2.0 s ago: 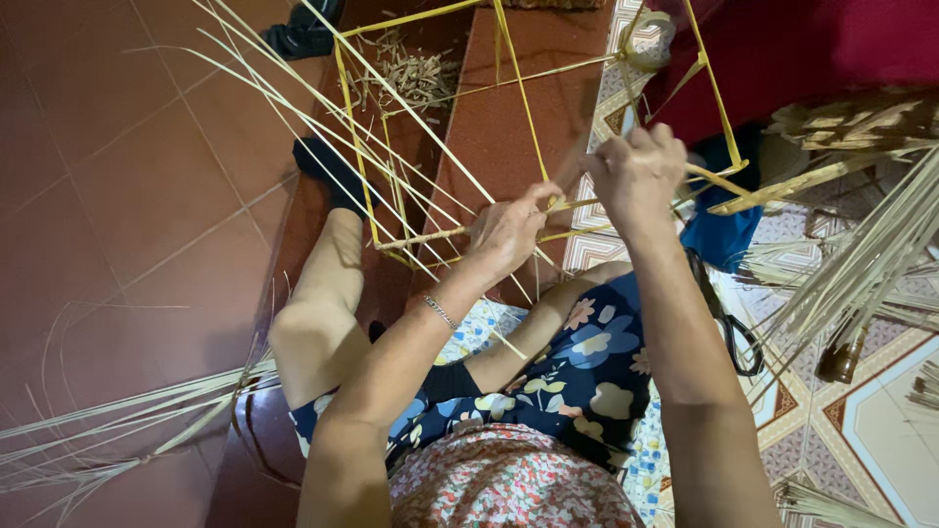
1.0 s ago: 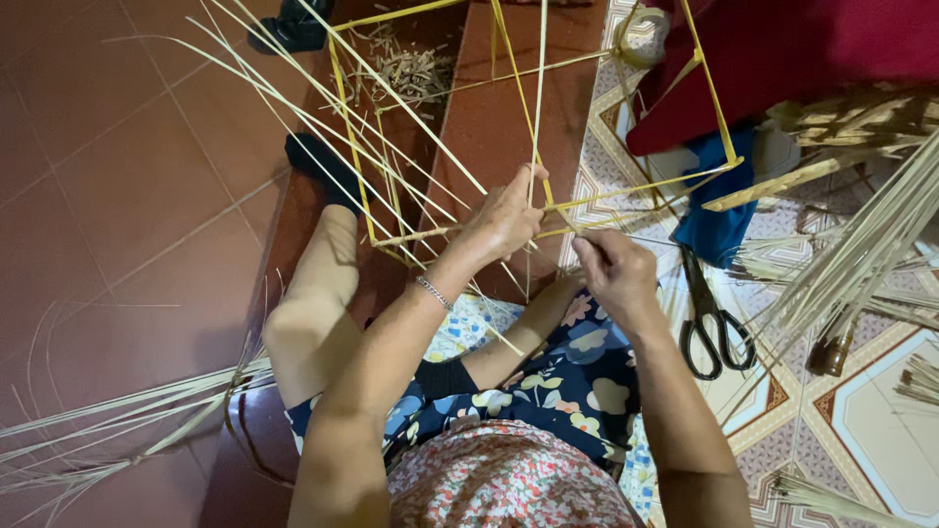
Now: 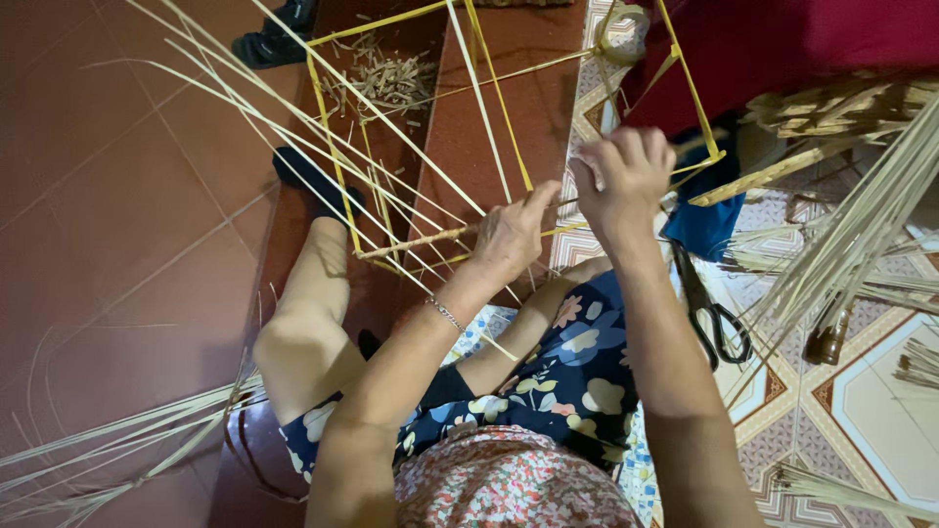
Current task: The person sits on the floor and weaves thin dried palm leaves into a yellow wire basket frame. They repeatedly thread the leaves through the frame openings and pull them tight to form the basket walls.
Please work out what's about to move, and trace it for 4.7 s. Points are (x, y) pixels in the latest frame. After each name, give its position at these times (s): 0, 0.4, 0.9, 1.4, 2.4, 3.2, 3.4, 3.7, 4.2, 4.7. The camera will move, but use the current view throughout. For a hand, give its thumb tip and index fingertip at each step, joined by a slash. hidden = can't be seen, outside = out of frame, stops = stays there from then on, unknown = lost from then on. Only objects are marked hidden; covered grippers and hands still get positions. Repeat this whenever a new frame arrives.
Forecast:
yellow wire basket frame: (506, 114) (506, 113) (507, 115) (513, 118) (483, 158) (483, 141) (487, 131) (486, 122) (503, 123) (513, 121)
thin pale palm strip: (480, 100) (480, 98) (475, 103) (495, 140) (471, 169) (462, 155) (451, 145) (442, 134) (394, 51) (401, 36)
brown dried binding leaf: (566, 202) (571, 221) (569, 195) (561, 207) hidden hidden hidden hidden hidden hidden
left hand: (534, 215)/(554, 185) (531, 216)/(552, 184) (537, 218)/(550, 200) (506, 227)/(510, 207) (409, 270)/(405, 272) (412, 287)/(403, 287) (410, 305)/(386, 295) (477, 266)/(479, 255) (512, 224)/(523, 215) (520, 225)/(531, 213)
right hand: (574, 170)/(585, 155) (577, 230)/(588, 225) (583, 162)/(596, 159) (557, 212)/(563, 215) (512, 211)/(515, 213) (508, 218)/(518, 225) (515, 228)/(520, 228) (523, 235)/(523, 226) (588, 255)/(594, 248) (805, 241)/(819, 252)

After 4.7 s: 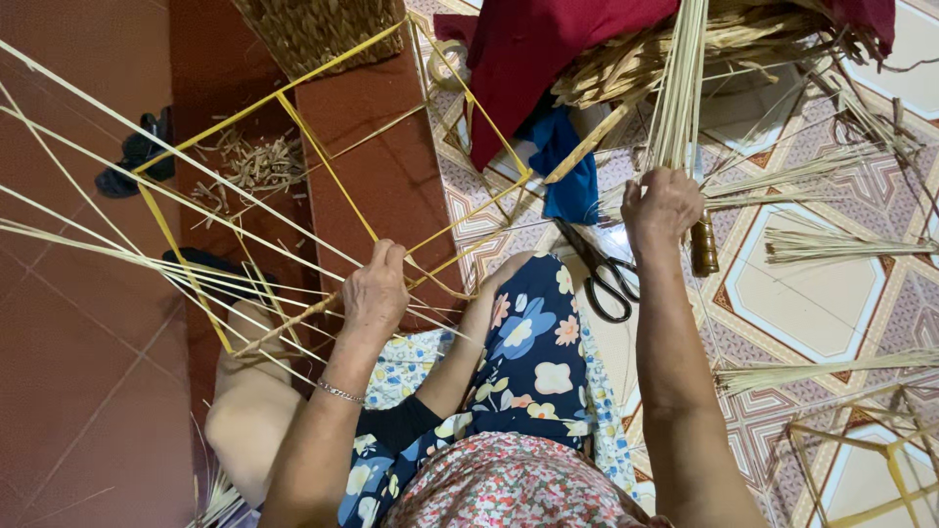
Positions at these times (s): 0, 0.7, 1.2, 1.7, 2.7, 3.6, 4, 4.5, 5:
yellow wire basket frame: (337, 183) (334, 182) (328, 196) (300, 201) (272, 209) (292, 220) (295, 212) (285, 199) (274, 195)
thin pale palm strip: (183, 155) (162, 148) (175, 230) stops
thin pale palm strip: hidden (591, 163) (548, 195) outside (319, 182) (323, 211) (358, 193) (314, 189) (317, 178)
brown dried binding leaf: hidden hidden hidden hidden (397, 272) (400, 181) (440, 253) (435, 253) (393, 254)
left hand: (394, 267)/(399, 253) (448, 269)/(443, 263) (452, 352)/(453, 348) (172, 324)/(175, 317) (354, 236)/(362, 238) (381, 254)/(382, 247) (385, 258)/(386, 259) (375, 252)/(376, 240) (376, 268)/(378, 234)
right hand: (636, 183)/(648, 188) (504, 316)/(502, 317) (445, 406)/(442, 404) (399, 280)/(395, 258) (412, 277)/(411, 267) (398, 282)/(397, 267) (405, 288)/(409, 280) (387, 286)/(392, 280) (406, 259)/(411, 251)

